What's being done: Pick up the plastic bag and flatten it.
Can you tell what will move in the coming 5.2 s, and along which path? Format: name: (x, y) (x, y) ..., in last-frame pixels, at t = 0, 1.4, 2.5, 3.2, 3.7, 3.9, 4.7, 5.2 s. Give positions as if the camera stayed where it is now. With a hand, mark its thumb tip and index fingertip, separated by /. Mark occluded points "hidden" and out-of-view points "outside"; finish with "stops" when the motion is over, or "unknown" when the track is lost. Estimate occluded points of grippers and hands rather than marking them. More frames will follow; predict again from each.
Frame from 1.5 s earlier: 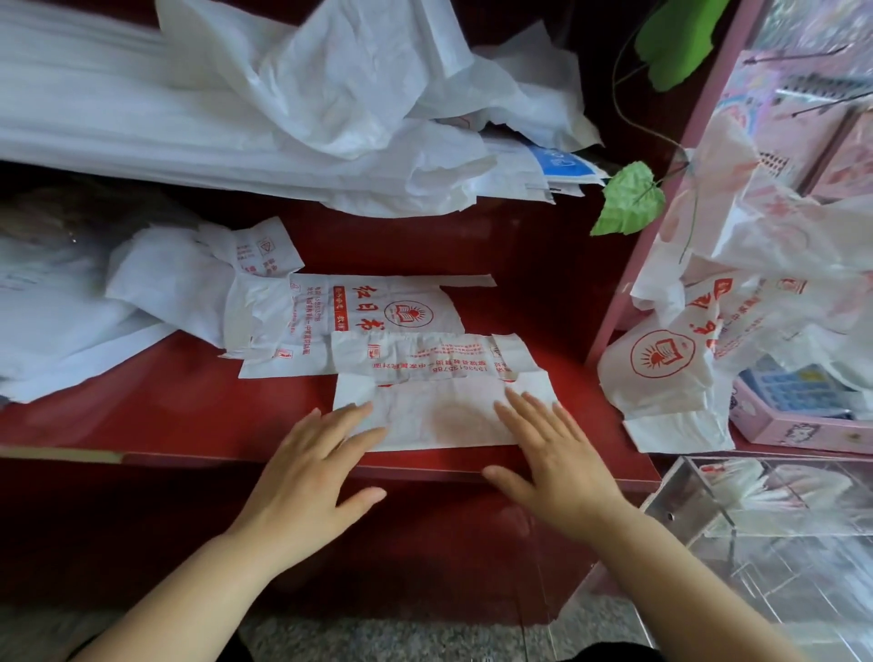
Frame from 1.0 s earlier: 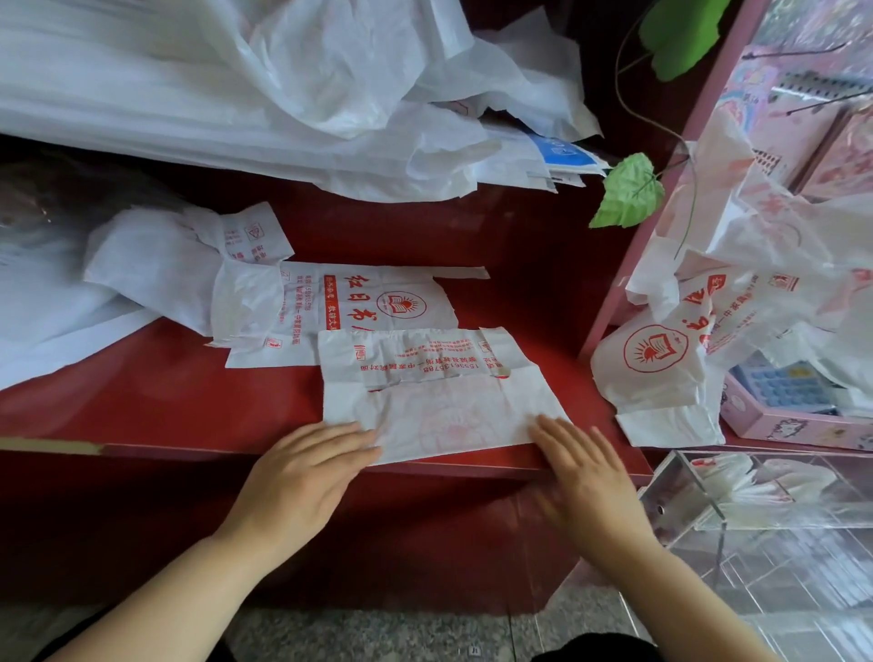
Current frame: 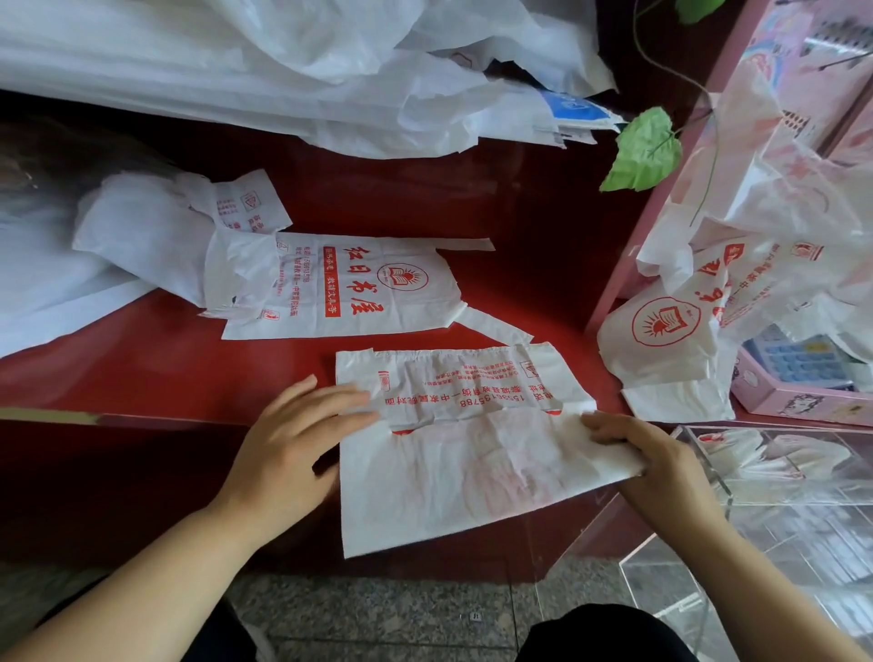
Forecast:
white plastic bag with red print: (471, 444) (453, 388) (443, 388) (417, 381) (432, 366) (455, 375) (460, 351) (455, 357)
left hand: (349, 450)/(380, 408) (338, 367)/(321, 330) (430, 373)/(420, 329) (296, 429)/(331, 420) (405, 433)/(395, 429) (447, 458)/(434, 459) (435, 310)/(428, 329) (439, 358)/(411, 300)
right hand: (592, 470)/(578, 424) (574, 372)/(577, 354) (506, 376)/(522, 342) (529, 328)/(519, 296) (472, 450)/(443, 391) (479, 429)/(468, 418) (496, 358)/(508, 335) (508, 345)/(512, 324)

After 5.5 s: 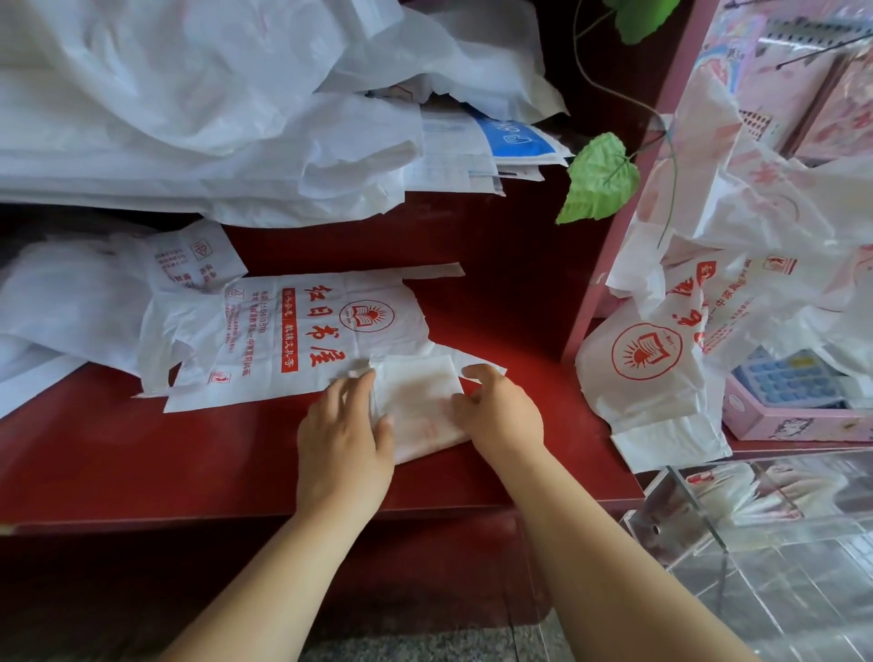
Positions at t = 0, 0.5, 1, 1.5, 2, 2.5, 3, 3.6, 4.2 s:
white plastic bag with red print: (416, 405) (396, 399) (372, 450) (355, 461) (352, 439) (353, 442) (338, 455) (354, 515) (596, 505)
left hand: (387, 404)/(373, 364) (424, 421)/(418, 375) (374, 524)/(371, 486) (327, 510)/(329, 489) (323, 461)/(302, 464) (347, 448)/(342, 438) (350, 554)/(346, 396) (329, 551)/(371, 509) (574, 477)/(566, 464)
right hand: (458, 385)/(462, 358) (447, 399)/(450, 379) (393, 530)/(397, 474) (385, 509)/(380, 483) (397, 417)/(401, 408) (386, 405)/(396, 401) (366, 421)/(355, 382) (403, 505)/(377, 446) (605, 511)/(572, 502)

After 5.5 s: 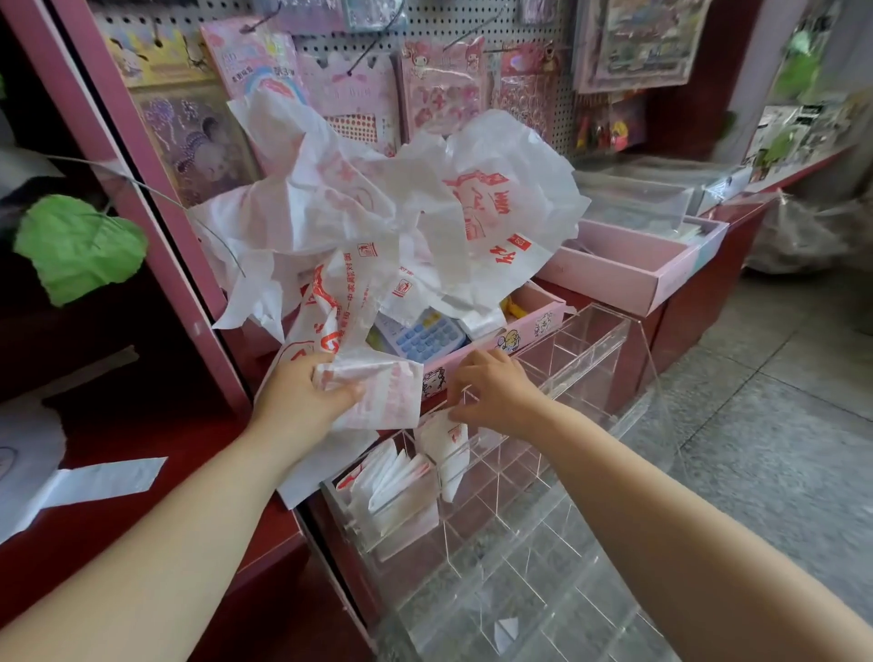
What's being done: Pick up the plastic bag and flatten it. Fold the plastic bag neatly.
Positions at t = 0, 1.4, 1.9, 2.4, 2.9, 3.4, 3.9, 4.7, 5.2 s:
white plastic bag with red print: (371, 390) (461, 443) hidden hidden hidden hidden hidden hidden hidden
white plastic bag with red print: (20, 457) (20, 457) (20, 457) outside (71, 528) (72, 585) (107, 604) (152, 529) (174, 524)
left hand: (379, 381)/(368, 365) (400, 416)/(409, 416) (97, 570)/(102, 516) outside outside outside outside outside outside
right hand: (445, 407)/(442, 393) (470, 384)/(462, 385) (358, 358)/(365, 351) outside (24, 587)/(32, 534) (144, 486)/(146, 458) (148, 477)/(146, 469) (91, 568)/(41, 577) (79, 494)/(84, 441)

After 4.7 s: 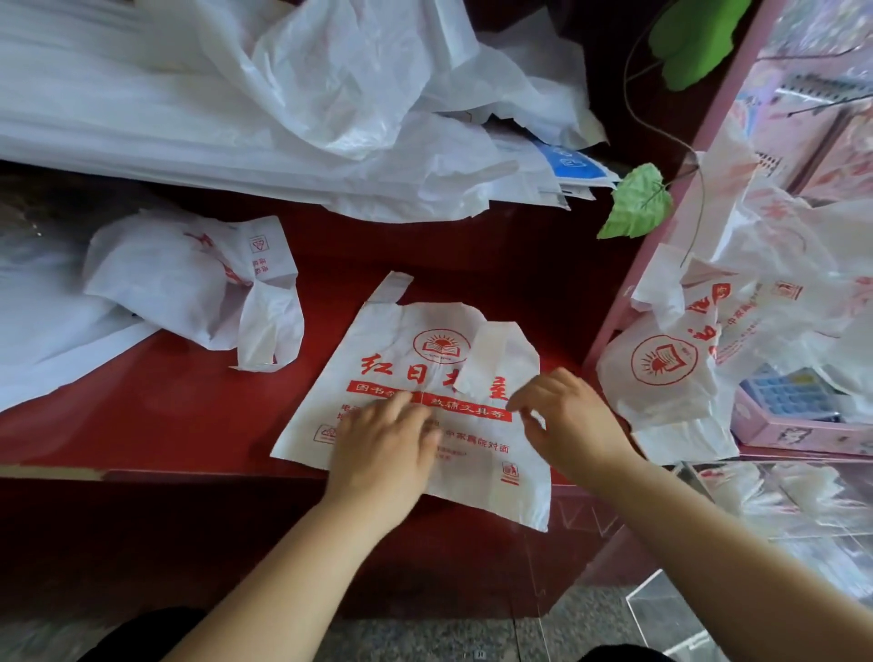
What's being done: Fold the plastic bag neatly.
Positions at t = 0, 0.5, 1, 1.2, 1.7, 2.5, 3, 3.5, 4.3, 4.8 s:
white plastic bag with red print: (430, 407) (430, 409) (433, 403) (434, 402) (446, 401) (457, 402) (458, 415) (455, 411) (452, 403) (457, 421)
left hand: (436, 416)/(431, 395) (391, 436)/(381, 458) (395, 457)/(393, 447) (409, 457)/(401, 456) (370, 323)/(371, 318) (393, 291)/(390, 251) (359, 405)/(401, 409) (419, 367)/(413, 334) (392, 346)/(393, 318) (435, 405)/(416, 382)
right hand: (526, 421)/(505, 408) (501, 366)/(506, 331) (517, 310)/(512, 300) (518, 387)/(512, 389) (533, 435)/(527, 424) (557, 424)/(550, 416) (567, 443)/(553, 434) (486, 362)/(475, 333) (528, 375)/(527, 347) (534, 479)/(518, 402)

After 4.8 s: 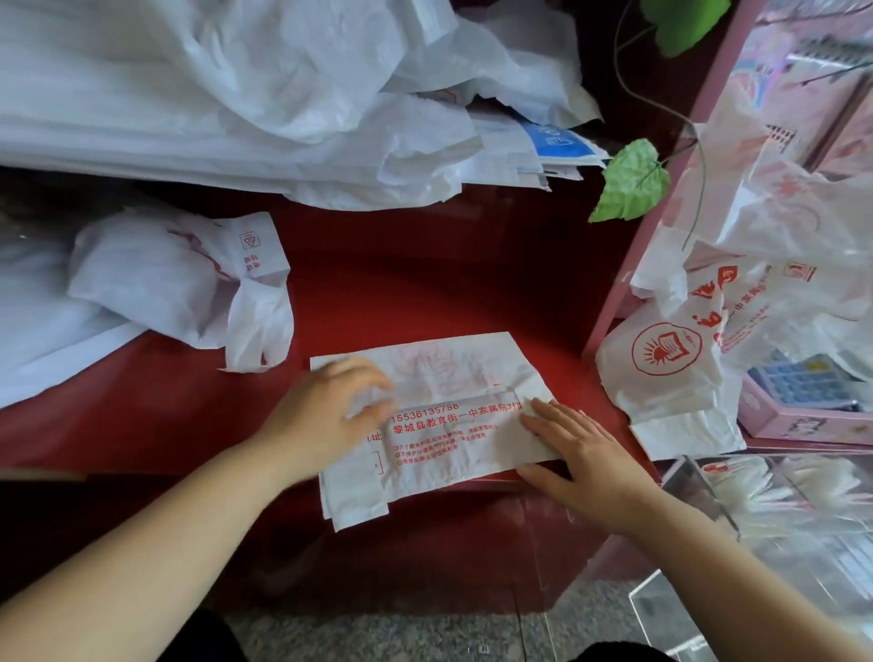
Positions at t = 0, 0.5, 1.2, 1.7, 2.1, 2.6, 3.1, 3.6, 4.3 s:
white plastic bag with red print: (434, 418) (444, 446) (434, 440) (428, 396) (423, 390) (439, 406) (426, 414) (442, 401) (451, 436)
left hand: (416, 400)/(402, 377) (356, 369)/(363, 345) (347, 350)/(348, 342) (344, 306)/(349, 297) (333, 295)/(343, 291) (345, 310)/(344, 292) (359, 313)/(358, 285) (386, 330)/(388, 318) (322, 525)/(350, 476)
right hand: (519, 477)/(509, 395) (537, 396)/(524, 375) (504, 352)/(505, 353) (514, 320)/(503, 323) (526, 310)/(531, 323) (533, 307)/(529, 317) (447, 360)/(448, 328) (499, 352)/(498, 332) (572, 509)/(551, 462)

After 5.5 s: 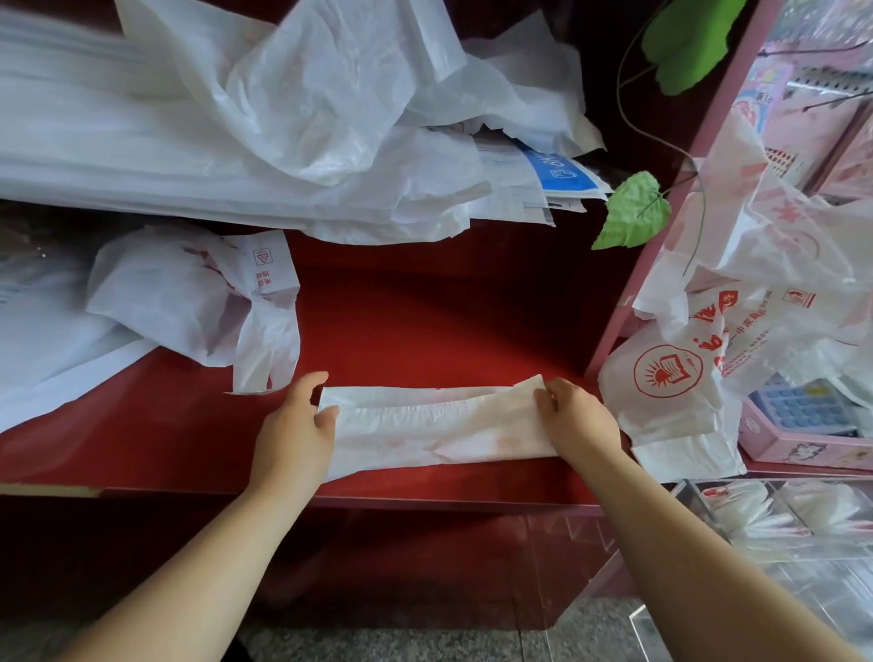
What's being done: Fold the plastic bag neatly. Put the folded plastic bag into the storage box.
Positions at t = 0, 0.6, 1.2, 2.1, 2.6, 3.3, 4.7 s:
white plastic bag with red print: (436, 427) (445, 424) (442, 422) (416, 441) (428, 454) (450, 420) (419, 435)
left hand: (325, 398)/(319, 361) (364, 373)/(342, 341) (404, 411)/(397, 366) (386, 541)/(367, 428) (353, 519)/(372, 521) (425, 452)/(414, 456) (425, 462)/(414, 402)
right hand: (543, 382)/(542, 388) (545, 388)/(551, 385) (494, 386)/(494, 364) (504, 446)/(500, 436) (489, 510)/(458, 450) (496, 429)/(509, 464) (443, 526)/(439, 457)

